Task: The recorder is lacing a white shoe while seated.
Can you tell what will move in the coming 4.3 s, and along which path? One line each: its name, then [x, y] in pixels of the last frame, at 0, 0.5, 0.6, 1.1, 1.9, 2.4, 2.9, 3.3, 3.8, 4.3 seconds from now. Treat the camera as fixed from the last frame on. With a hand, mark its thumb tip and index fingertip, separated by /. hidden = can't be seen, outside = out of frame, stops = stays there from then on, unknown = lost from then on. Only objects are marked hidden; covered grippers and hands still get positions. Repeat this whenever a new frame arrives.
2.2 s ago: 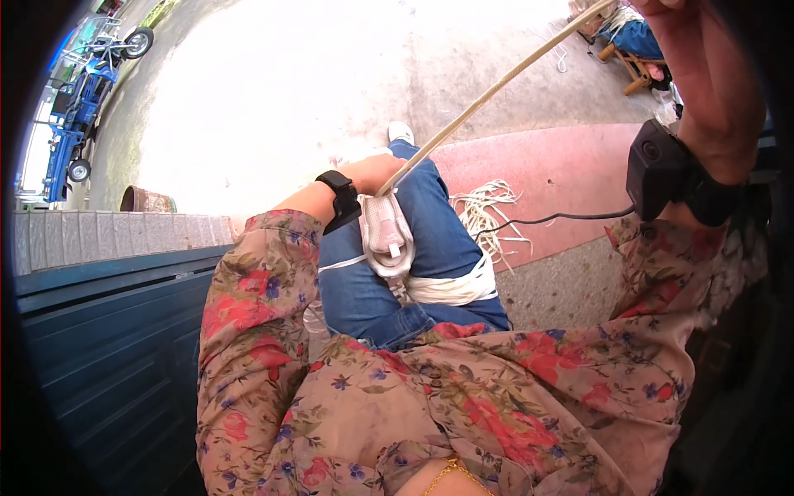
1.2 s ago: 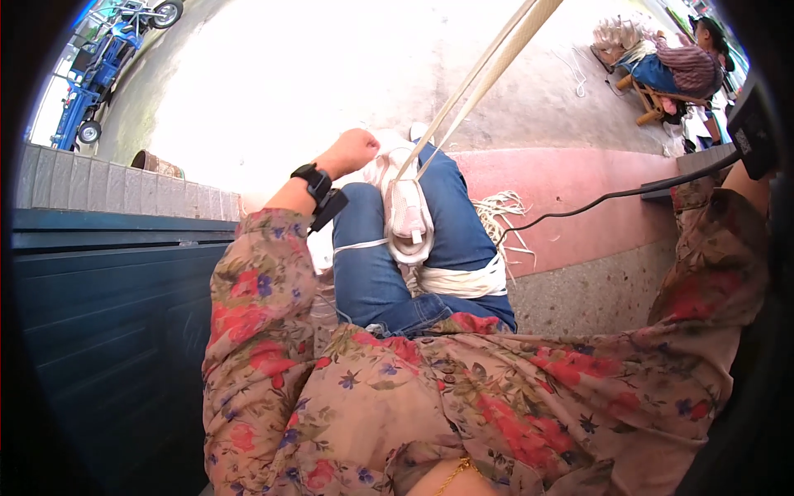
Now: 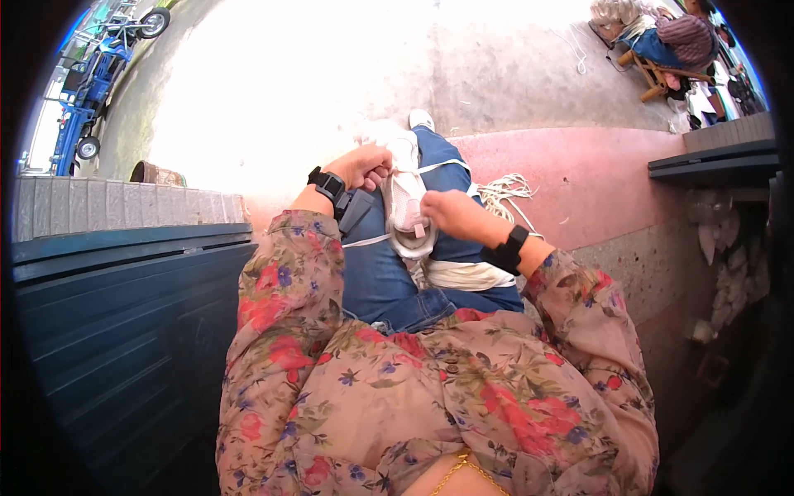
cream flat shoelace: [424, 170] [427, 169] [431, 169] [443, 165] [436, 121] [443, 98] [405, 173] stops
left hand: [392, 167]/[385, 165] [404, 158]/[408, 157] [411, 164]/[415, 164] [420, 161]/[425, 156] [364, 150]/[367, 145] [418, 140]/[422, 131] [125, 190]/[125, 195] [320, 184]/[326, 183] [384, 194]/[381, 198] [381, 184]/[377, 187]
right hand: [423, 213]/[429, 211] [425, 221]/[429, 221] [424, 220]/[427, 220] [417, 229]/[423, 228] [479, 99]/[459, 92] outside [708, 109]/[707, 114] [469, 186]/[463, 188] [433, 175]/[437, 181] [424, 180]/[426, 180]

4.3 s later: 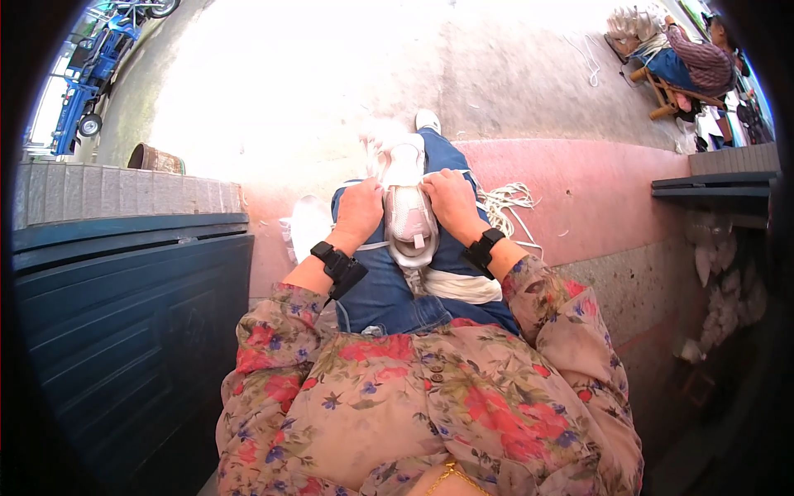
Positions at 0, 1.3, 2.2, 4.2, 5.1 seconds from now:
cream flat shoelace: [406, 184] [417, 181] [467, 182] [493, 140] [409, 191]
left hand: [381, 189]/[377, 191] [407, 190]/[403, 183] [413, 168]/[408, 167] [431, 177]/[431, 183] [169, 131]/[171, 123]

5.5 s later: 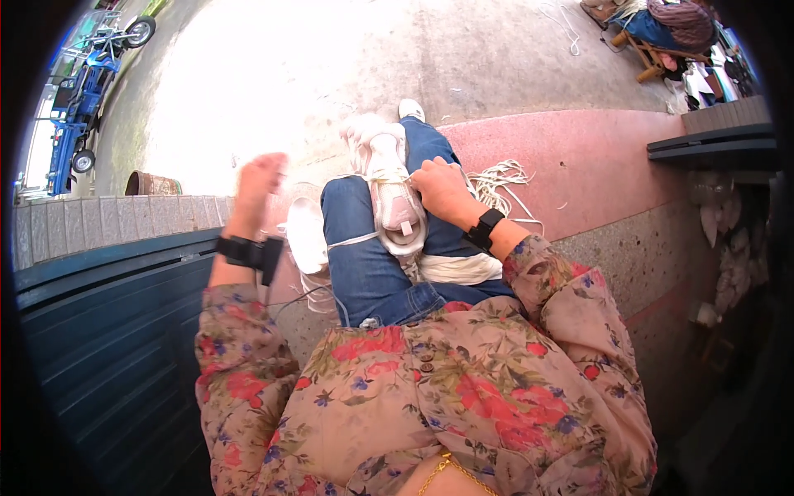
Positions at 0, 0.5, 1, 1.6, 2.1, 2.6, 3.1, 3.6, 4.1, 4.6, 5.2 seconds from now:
cream flat shoelace: [391, 180] [390, 179] [393, 178] [391, 176] [394, 178] [396, 182] [396, 176] [407, 173] [403, 172] [406, 175] [406, 183]
left hand: [279, 159]/[283, 158] [372, 200]/[371, 189] [367, 193]/[366, 200] [365, 190]/[365, 193] [384, 196]/[372, 196] [376, 198]/[378, 195] [380, 172]/[382, 168] [380, 199]/[377, 200] [393, 195]/[391, 195] [386, 191]/[385, 179] [397, 200]/[397, 194]
right hand: [420, 185]/[419, 188] [413, 188]/[423, 186] [421, 186]/[427, 188] [421, 183]/[423, 187] [421, 185]/[424, 181] [418, 191]/[413, 189] [415, 191]/[415, 189] [415, 128]/[418, 127] [411, 191]/[405, 174] [403, 193]/[398, 176] [416, 172]/[416, 174]

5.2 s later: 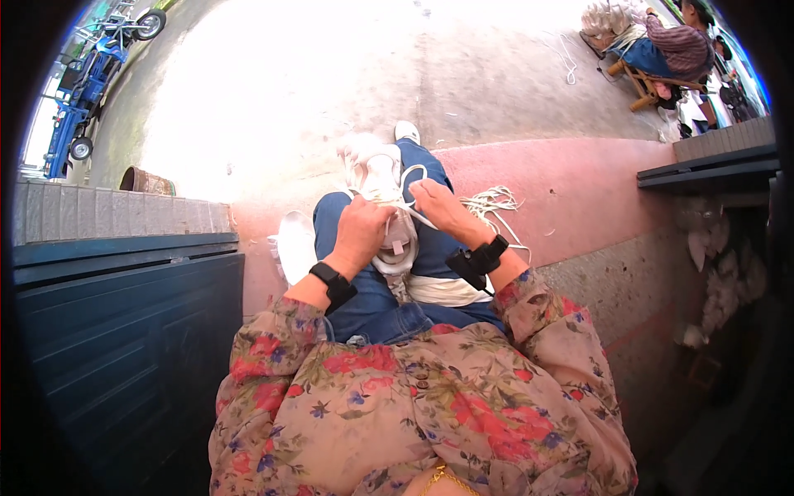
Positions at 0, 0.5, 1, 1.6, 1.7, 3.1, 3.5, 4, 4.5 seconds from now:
cream flat shoelace: [399, 203] [389, 203] [383, 200] [377, 205] [376, 204] [394, 202] [389, 208] [401, 208] [384, 209]
left hand: [389, 220]/[390, 213] [383, 226]/[384, 222] [373, 218]/[376, 202] [306, 203]/[307, 201] [297, 202]/[297, 199] [386, 195]/[383, 188] [342, 184]/[341, 182] [365, 198]/[358, 195] [152, 169]/[162, 177]
right hand: [410, 193]/[410, 196] [404, 211]/[402, 211] [393, 202]/[390, 194] [401, 191]/[388, 183] [401, 190]/[389, 183] [414, 219]/[424, 225] [434, 220]/[433, 229] [644, 224]/[641, 223] [577, 199]/[570, 192]

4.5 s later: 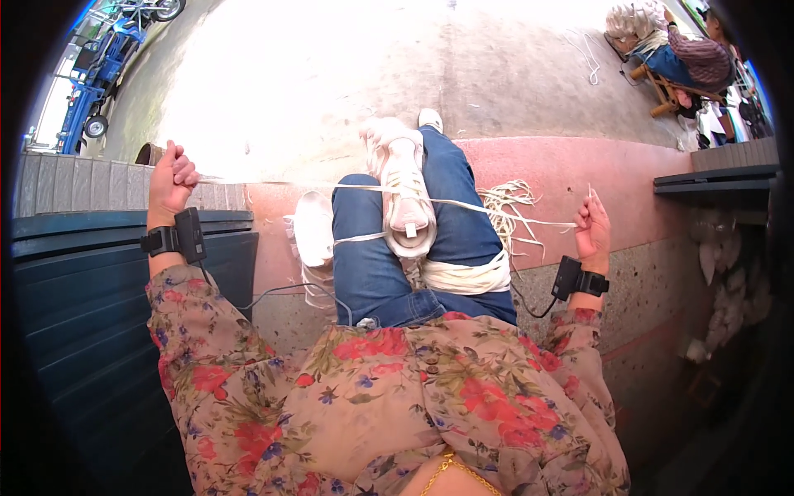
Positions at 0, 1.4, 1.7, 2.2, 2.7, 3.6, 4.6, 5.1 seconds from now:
cream flat shoelace: [406, 191] [406, 187] [406, 187] [406, 188] [425, 189] [426, 183] [401, 190] [408, 188]
left hand: [174, 140]/[183, 148] [382, 204]/[384, 207] [386, 199]/[382, 199] [389, 214]/[382, 205] [412, 161]/[418, 154] [441, 172]/[438, 163] [386, 199]/[385, 191] [382, 198]/[380, 200]
right hand: [595, 198]/[589, 190] [434, 200]/[432, 195] [431, 198]/[439, 198] [432, 205]/[438, 205] [437, 200]/[442, 198] [445, 171]/[447, 172] [411, 196]/[407, 201] [398, 209]/[396, 208]

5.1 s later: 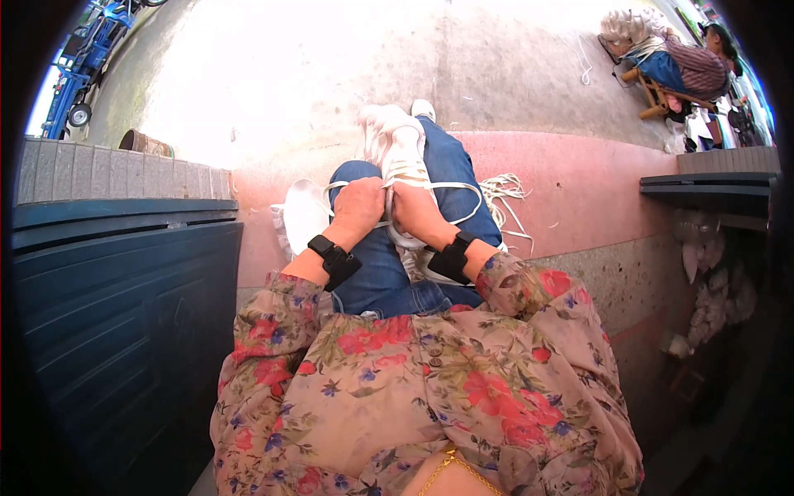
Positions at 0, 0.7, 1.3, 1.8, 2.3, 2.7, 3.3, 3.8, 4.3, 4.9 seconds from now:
cream flat shoelace: [407, 179] [431, 179] [460, 168] [416, 179] [407, 181] [408, 178] [408, 179] [408, 177] [410, 178] [406, 170]
left hand: [381, 188]/[378, 190] [375, 175]/[375, 170] [452, 193]/[453, 190] [244, 106]/[245, 95] [373, 204]/[373, 203] [377, 200]/[374, 203] [386, 197]/[384, 195] [388, 203]/[381, 196] [387, 209]/[388, 204] [394, 129]/[393, 131]
right hand: [397, 199]/[395, 198] [595, 117]/[585, 140] [559, 103]/[547, 128] [500, 161]/[498, 155] [446, 198]/[446, 201] [438, 199]/[437, 197] [433, 200]/[432, 197] [430, 204]/[440, 199] [437, 206]/[434, 199] [422, 137]/[424, 133]

